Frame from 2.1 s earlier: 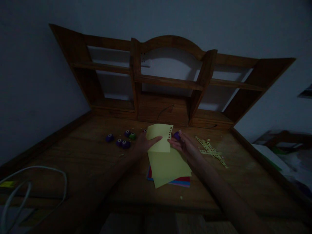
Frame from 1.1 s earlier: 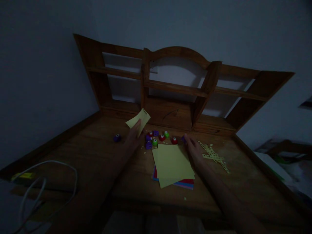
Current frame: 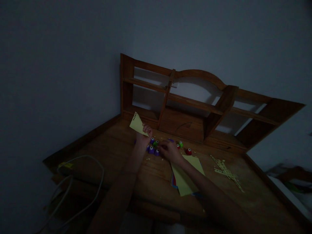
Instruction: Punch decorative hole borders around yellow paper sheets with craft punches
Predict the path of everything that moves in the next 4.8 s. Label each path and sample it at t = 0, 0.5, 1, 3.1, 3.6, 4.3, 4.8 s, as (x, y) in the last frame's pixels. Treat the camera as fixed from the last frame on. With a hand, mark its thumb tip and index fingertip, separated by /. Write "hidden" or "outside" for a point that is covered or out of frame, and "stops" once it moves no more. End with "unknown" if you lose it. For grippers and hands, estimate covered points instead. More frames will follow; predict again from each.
small yellow paper sheet with punched edge: (137, 124) (138, 125) (137, 125) (182, 134) (183, 136) (182, 139) (182, 142)
purple craft punch: (148, 148) hidden hidden hidden hidden hidden (201, 147)
left hand: (143, 125)/(143, 127) (142, 125)/(143, 127) (141, 124)/(142, 128) (174, 135)/(174, 135) (176, 137)/(177, 135) (177, 139)/(177, 140) (179, 140)/(178, 141)
right hand: (160, 147)/(157, 146) (159, 145)/(157, 141) (153, 144)/(153, 140) unknown

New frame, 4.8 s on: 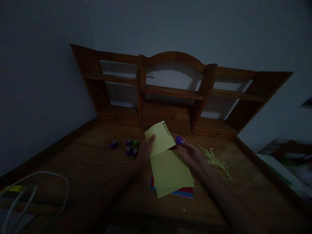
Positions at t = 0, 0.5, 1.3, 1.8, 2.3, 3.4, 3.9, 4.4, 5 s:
small yellow paper sheet with punched edge: (160, 138) (158, 137) (159, 138) (159, 138) (160, 139) (164, 143) stops
purple craft punch: (179, 140) (178, 142) (182, 141) (179, 142) (181, 141) (180, 141) (179, 141) (177, 142) (174, 146)
left hand: (154, 136)/(156, 137) (153, 136)/(154, 136) (154, 136)/(156, 138) (155, 136)/(155, 137) (156, 137)/(157, 139) (161, 140)/(163, 142) (163, 144)/(161, 142) stops
right hand: (182, 141)/(179, 137) (182, 141)/(178, 140) (185, 139)/(181, 140) (182, 141)/(180, 142) (183, 139)/(180, 141) (183, 139)/(179, 141) (181, 141)/(179, 140) (180, 143)/(178, 141) (177, 145)/(176, 144)

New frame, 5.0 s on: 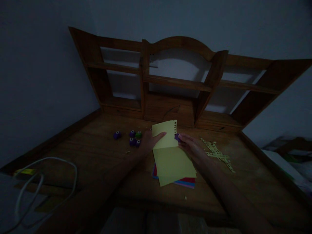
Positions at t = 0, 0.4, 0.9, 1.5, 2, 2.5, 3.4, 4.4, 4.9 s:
left hand: (165, 133)/(162, 133) (166, 134)/(162, 134) (168, 138)/(164, 135) (168, 139)/(164, 133) (168, 139)/(162, 133) (168, 139)/(163, 134) (168, 139)/(163, 132) (169, 140)/(167, 134) (167, 137)/(165, 133)
right hand: (180, 137)/(179, 136) (177, 143)/(175, 141) (175, 145)/(174, 140) (175, 143)/(174, 139) stops

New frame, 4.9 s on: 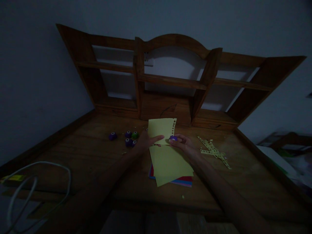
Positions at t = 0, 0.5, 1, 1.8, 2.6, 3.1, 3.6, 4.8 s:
small yellow paper sheet with punched edge: (161, 131) (162, 132) (163, 132) (163, 132) (161, 129) (158, 127) (141, 116) (120, 109)
purple craft punch: (173, 138) (173, 139) (174, 139) (175, 140) (181, 133) (184, 133) (181, 134) hidden
left hand: (164, 136)/(161, 132) (164, 137)/(162, 133) (164, 137)/(162, 134) (166, 138)/(164, 134) (162, 135)/(159, 131) (160, 132)/(157, 130) (146, 122)/(144, 119) (128, 114)/(129, 113)
right hand: (171, 142)/(172, 138) (170, 142)/(171, 139) (171, 142)/(172, 139) (172, 141)/(173, 139) (184, 130)/(180, 131) (188, 128)/(182, 132) (180, 128)/(178, 129) (138, 127)/(135, 127)

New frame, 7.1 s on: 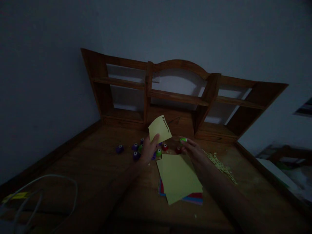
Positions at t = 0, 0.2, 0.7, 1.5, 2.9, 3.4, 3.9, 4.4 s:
small yellow paper sheet with punched edge: (160, 129) (166, 136) (170, 142) (169, 143) (170, 144) (170, 144) (169, 144) (171, 145)
green craft punch: (183, 140) (188, 146) (187, 149) (186, 149) (184, 152) stops
left hand: (159, 135)/(160, 137) (168, 142)/(167, 143) (171, 148)/(169, 147) (172, 149)/(168, 144) (171, 148)/(167, 144) (172, 149)/(169, 147) stops
right hand: (182, 143)/(180, 139) (191, 148)/(189, 143) (190, 148)/(186, 146) (189, 149)/(186, 147) (187, 154)/(185, 150) (186, 155)/(184, 151) stops

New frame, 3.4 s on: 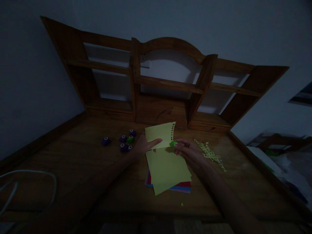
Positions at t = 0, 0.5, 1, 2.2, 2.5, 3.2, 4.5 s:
right hand: (175, 146)/(174, 142) (174, 147)/(173, 141) (175, 148)/(174, 141) (173, 149)/(173, 144) (172, 149)/(173, 143) (171, 148)/(173, 143) (179, 140)/(175, 140)

